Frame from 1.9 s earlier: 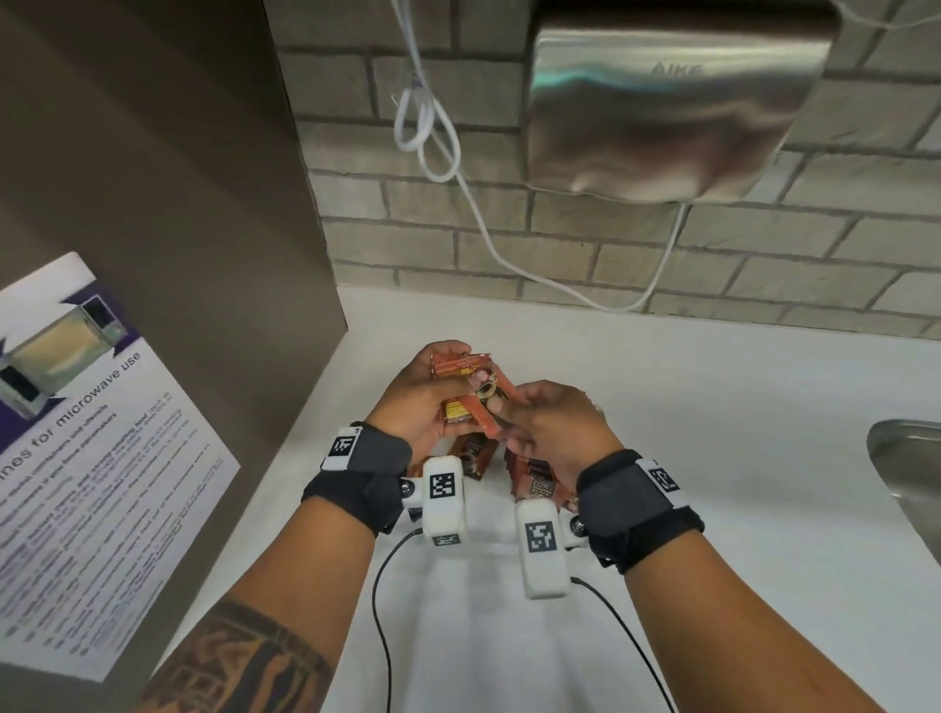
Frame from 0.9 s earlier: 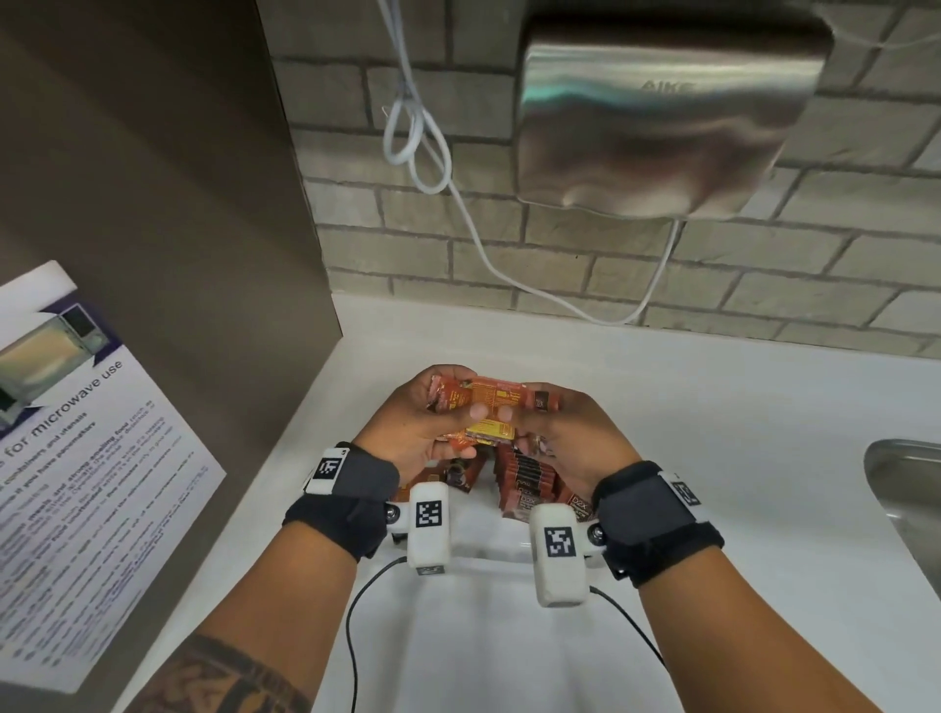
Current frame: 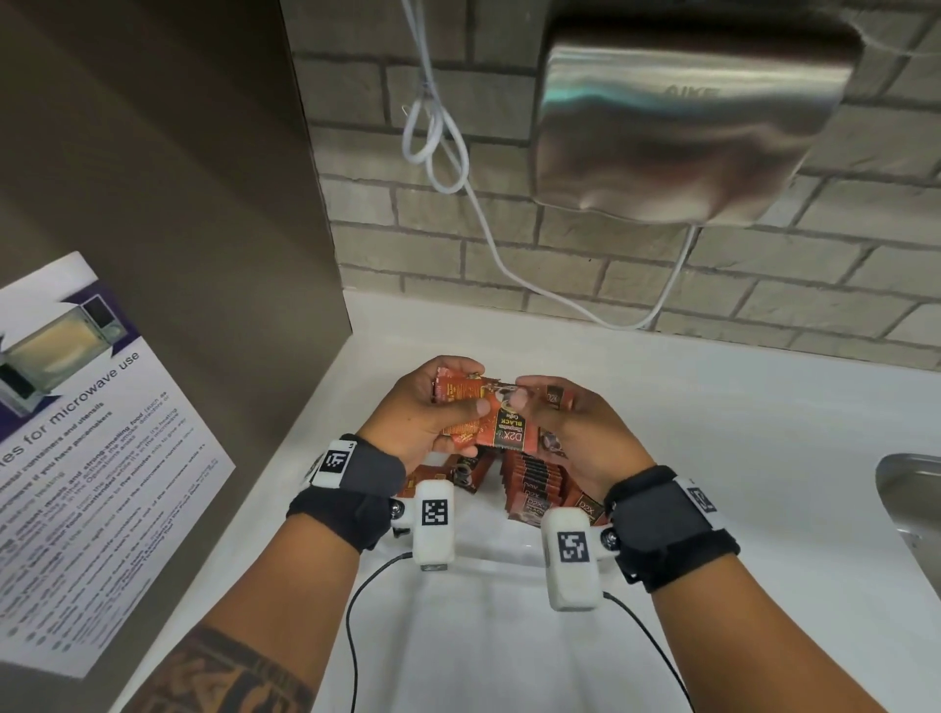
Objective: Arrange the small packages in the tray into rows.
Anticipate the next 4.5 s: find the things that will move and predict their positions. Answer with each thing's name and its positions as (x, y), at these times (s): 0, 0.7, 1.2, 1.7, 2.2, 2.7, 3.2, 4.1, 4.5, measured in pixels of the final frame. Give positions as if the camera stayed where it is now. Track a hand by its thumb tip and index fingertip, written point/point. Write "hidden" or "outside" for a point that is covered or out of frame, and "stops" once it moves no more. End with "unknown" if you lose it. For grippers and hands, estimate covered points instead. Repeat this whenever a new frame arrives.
bunch of orange coffee sachets: (493, 413) (492, 436) (486, 415) (488, 403) (475, 402) (475, 409) (486, 401) (480, 404) (495, 408)
left hand: (488, 400)/(482, 370) (499, 432)/(496, 391) (481, 404)/(462, 370) (472, 391)/(475, 380) (454, 368)/(470, 365) (486, 405)/(482, 372) (487, 402)/(488, 367) (482, 400)/(476, 370) (482, 392)/(474, 366)
right hand: (517, 393)/(516, 384) (487, 463)/(480, 442) (536, 414)/(512, 387) (498, 412)/(503, 395) (500, 424)/(481, 398) (493, 413)/(500, 387) (494, 402)/(495, 389) (518, 416)/(494, 389) (489, 414)/(491, 390)

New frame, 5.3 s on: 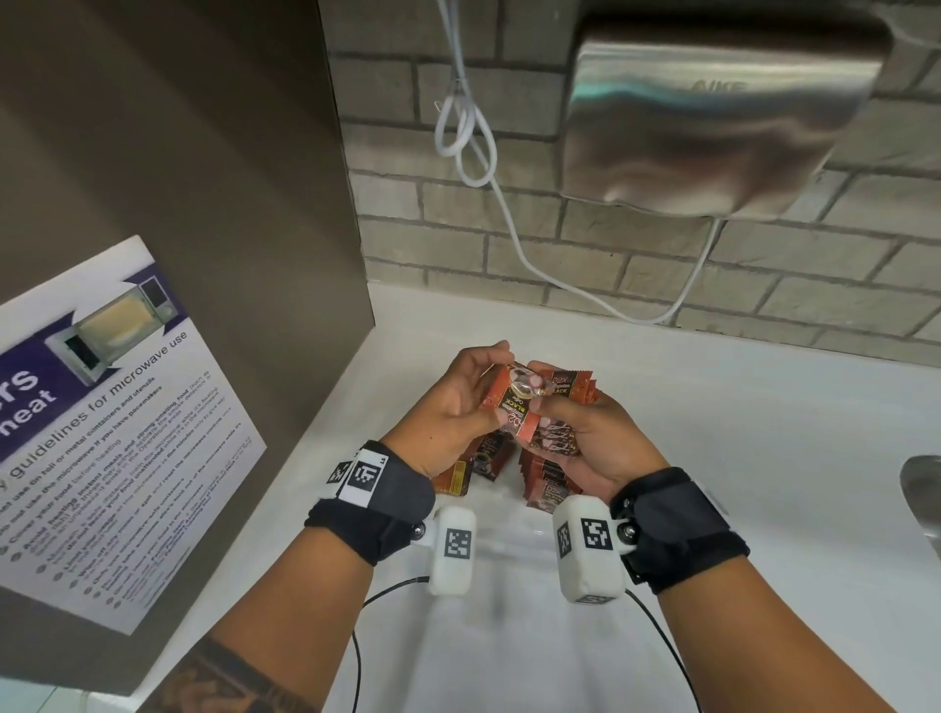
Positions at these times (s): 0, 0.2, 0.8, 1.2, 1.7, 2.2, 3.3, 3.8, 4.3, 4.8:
bunch of orange coffee sachets: (538, 407) (537, 409) (541, 399) (523, 394) (492, 367) (440, 369) (429, 378) (464, 391) (470, 381) (434, 406)
left hand: (509, 417)/(510, 363) (502, 416)/(488, 356) (517, 379)/(540, 323) (522, 424)/(555, 340) (530, 401)/(487, 295) (453, 347)/(467, 345) (453, 367)/(456, 363) (498, 398)/(499, 379) (504, 417)/(507, 376) (460, 415)/(457, 406)
right hand: (530, 403)/(520, 377) (525, 407)/(513, 395) (508, 403)/(495, 383) (491, 385)/(480, 377) (487, 376)/(480, 374) (470, 382)/(479, 399) (434, 483)/(434, 482) (485, 380)/(483, 368) (494, 368)/(495, 360) (508, 373)/(500, 375)

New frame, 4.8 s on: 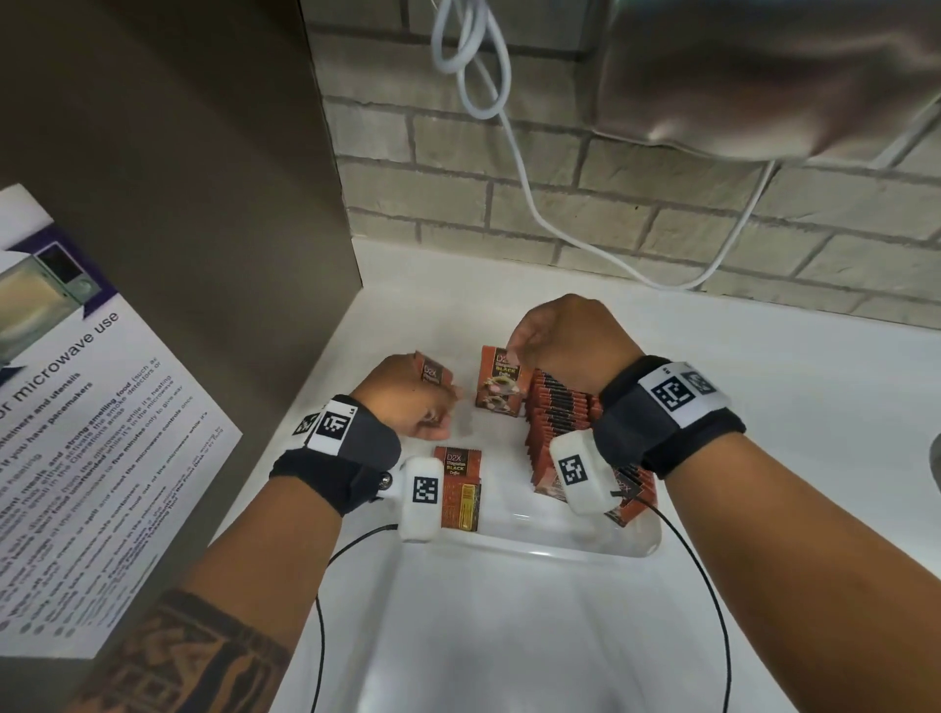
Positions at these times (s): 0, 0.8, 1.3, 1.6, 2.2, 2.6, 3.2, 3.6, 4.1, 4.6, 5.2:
bunch of orange coffee sachets: (432, 388) (483, 437) (477, 440) (476, 428) (479, 373) (462, 429) (478, 440) (477, 440) (477, 397) (457, 392) (476, 455)
orange and black coffee sachet: hidden hidden hidden hidden (497, 369) (503, 388) (501, 390) (500, 391) hidden hidden hidden
orange and black coffee sachet: hidden hidden hidden hidden hidden hidden hidden hidden hidden (497, 363) (500, 396)
left hand: (462, 399)/(459, 388) (510, 426)/(490, 444) (514, 435)/(495, 442) (498, 433)/(500, 435) (506, 417)/(512, 396) (487, 441)/(479, 443) (513, 434)/(488, 441) (508, 433)/(493, 439) (506, 417)/(506, 407) (487, 418)/(488, 408) (499, 451)/(488, 457)
right hand: (518, 351)/(509, 354) (519, 383)/(507, 393) (523, 367)/(511, 374) (511, 370)/(511, 366) (508, 355)/(510, 352) (518, 366)/(512, 376) (518, 382)/(515, 387) (525, 383)/(512, 386) (496, 389)/(499, 381) (514, 345)/(512, 350) (522, 376)/(519, 382)

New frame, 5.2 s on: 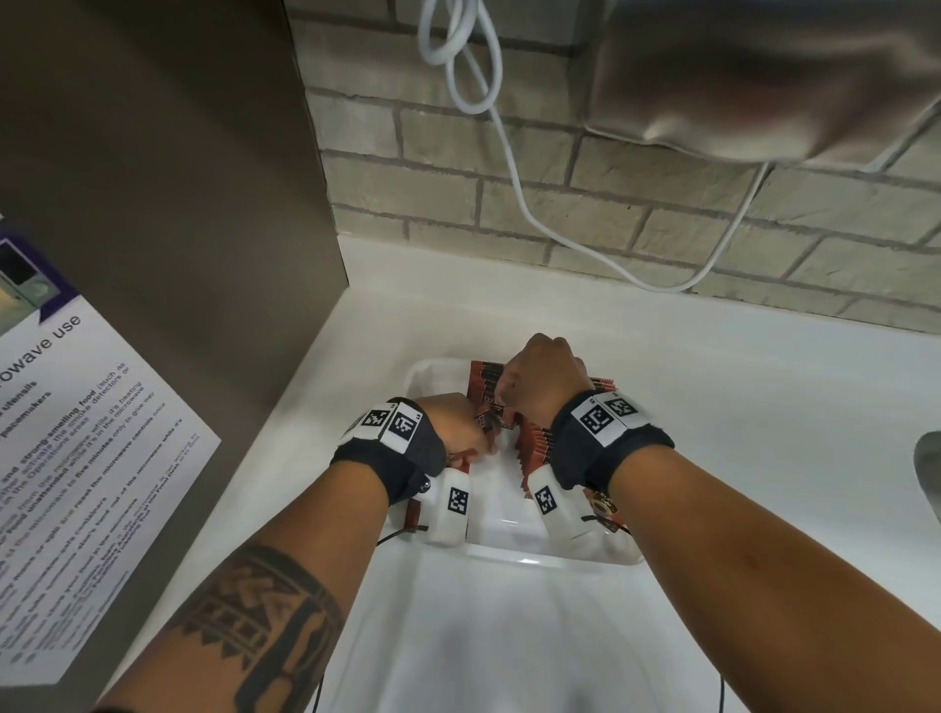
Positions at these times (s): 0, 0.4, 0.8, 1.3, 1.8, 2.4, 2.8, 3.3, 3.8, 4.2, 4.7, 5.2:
bunch of orange coffee sachets: (465, 460) (466, 454) (463, 451) (466, 390) (448, 435) (466, 462) (466, 464) (466, 457) (468, 456) (478, 404) hidden hidden
orange and black coffee sachet: hidden hidden hidden (485, 374) (493, 397) (489, 402) (488, 404) (494, 404) (498, 405) hidden hidden hidden
orange and black coffee sachet: hidden hidden hidden hidden hidden hidden hidden hidden hidden hidden (488, 384) (495, 409)
left hand: (489, 456)/(477, 463) (501, 447)/(481, 455) (488, 447)/(478, 449) (496, 420)/(502, 408) (450, 452)/(449, 451) (491, 454)/(488, 447) (494, 453)/(484, 450) (492, 450)/(485, 454) (496, 449)/(493, 442) (493, 440)/(509, 430) (480, 439)/(454, 449) (495, 454)/(495, 444)
right hand: (513, 379)/(509, 385) (511, 387)/(502, 394) (515, 379)/(501, 389) (500, 368)/(505, 364) (515, 383)/(507, 389) (511, 383)/(508, 389) (512, 394)/(498, 400) (508, 395)/(498, 391) (521, 393)/(510, 396) (489, 393)/(491, 395) (507, 361)/(500, 370) (508, 406)/(504, 412)

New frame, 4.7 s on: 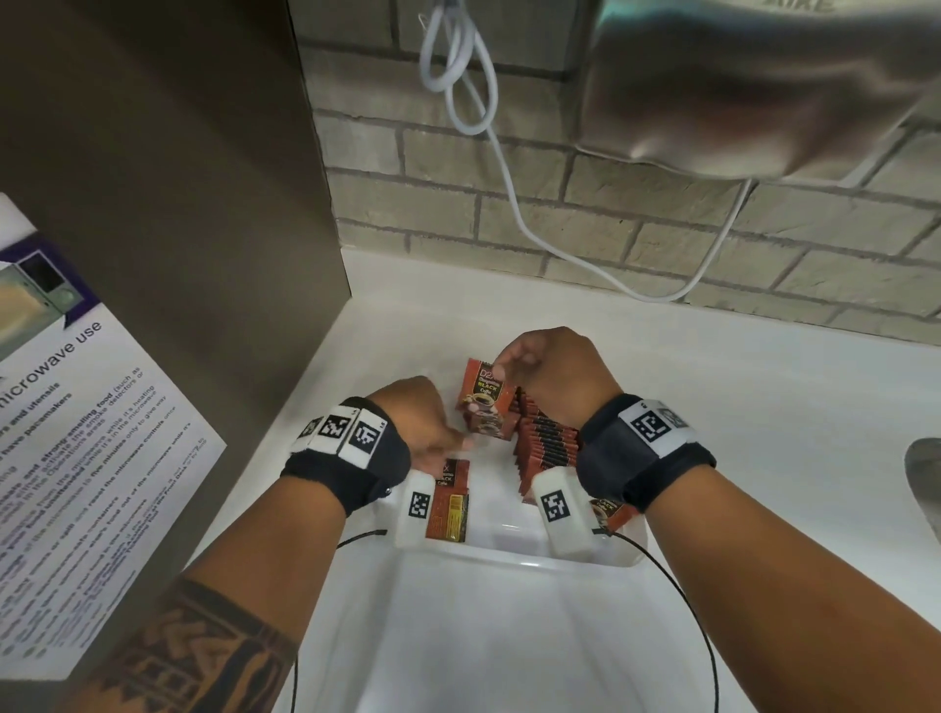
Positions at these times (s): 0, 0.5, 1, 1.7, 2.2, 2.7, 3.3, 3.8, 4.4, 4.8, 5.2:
small stack of orange and yellow sachets: (448, 503) (448, 503) (448, 503) (462, 506) (487, 535) hidden (568, 611) (528, 671) (523, 624) (515, 666) (572, 580)
orange and black coffee sachet: (485, 390) (493, 415) (493, 414) (492, 422) (492, 422) hidden hidden hidden hidden hidden hidden
left hand: (478, 443)/(453, 453) (493, 459)/(493, 450) (486, 453)/(492, 454) (449, 502)/(457, 444) (432, 513)/(437, 482) (501, 424)/(509, 408) (476, 398)/(489, 390) (486, 403)/(485, 387) (485, 395)/(480, 360) (480, 375)/(493, 377) (499, 401)/(491, 358)
right hand: (504, 367)/(497, 376) (505, 412)/(502, 418) (508, 410)/(497, 421) (515, 437)/(498, 452) (516, 522)/(505, 531) (490, 421)/(511, 411) (519, 416)/(529, 405) (537, 433)/(518, 421) (536, 407)/(531, 380) (529, 417)/(520, 405) (522, 390)/(539, 369)

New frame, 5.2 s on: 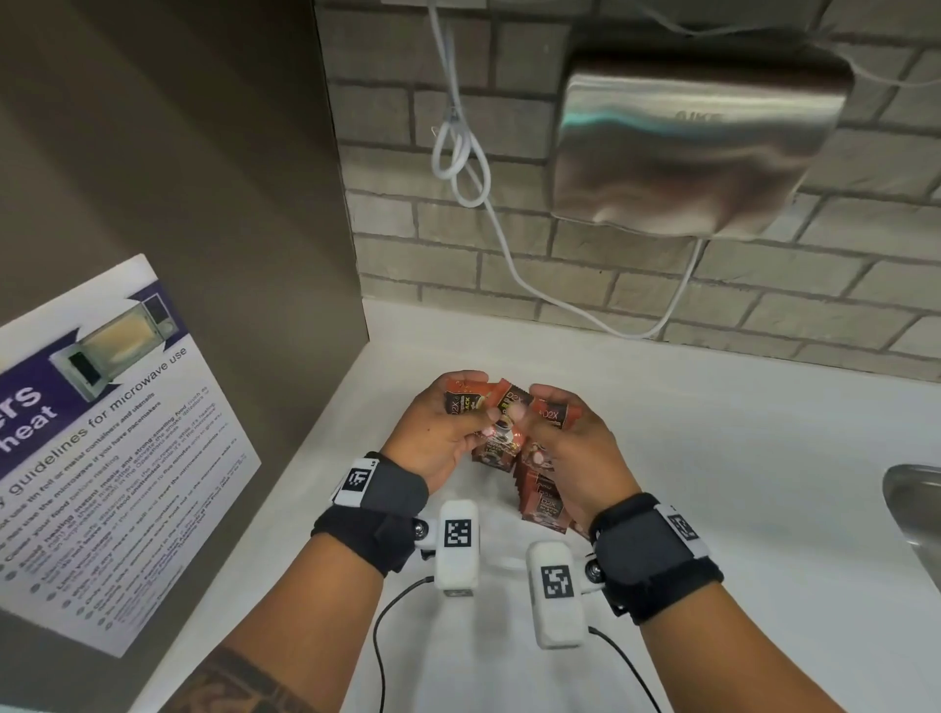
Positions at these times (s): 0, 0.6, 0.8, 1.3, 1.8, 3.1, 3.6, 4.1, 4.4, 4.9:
small stack of orange and yellow sachets: (504, 419) (528, 414) (530, 420) (523, 444) (493, 407) (445, 497) (471, 492) (471, 493) (470, 444) (481, 438)
left hand: (496, 416)/(489, 380) (517, 431)/(509, 390) (533, 467)/(530, 371) (526, 466)/(551, 392) (513, 404)/(518, 369) (467, 484)/(470, 487) (491, 488)/(490, 491) (490, 489)/(492, 490) (495, 454)/(497, 454) (495, 466)/(498, 454)
right hand: (513, 403)/(529, 389) (509, 394)/(500, 393) (508, 408)/(496, 401) (498, 425)/(486, 418) (503, 407)/(493, 397) (508, 433)/(497, 443) (503, 437)/(488, 443) (505, 439)/(499, 440) (491, 428)/(494, 428) (505, 414)/(501, 417)

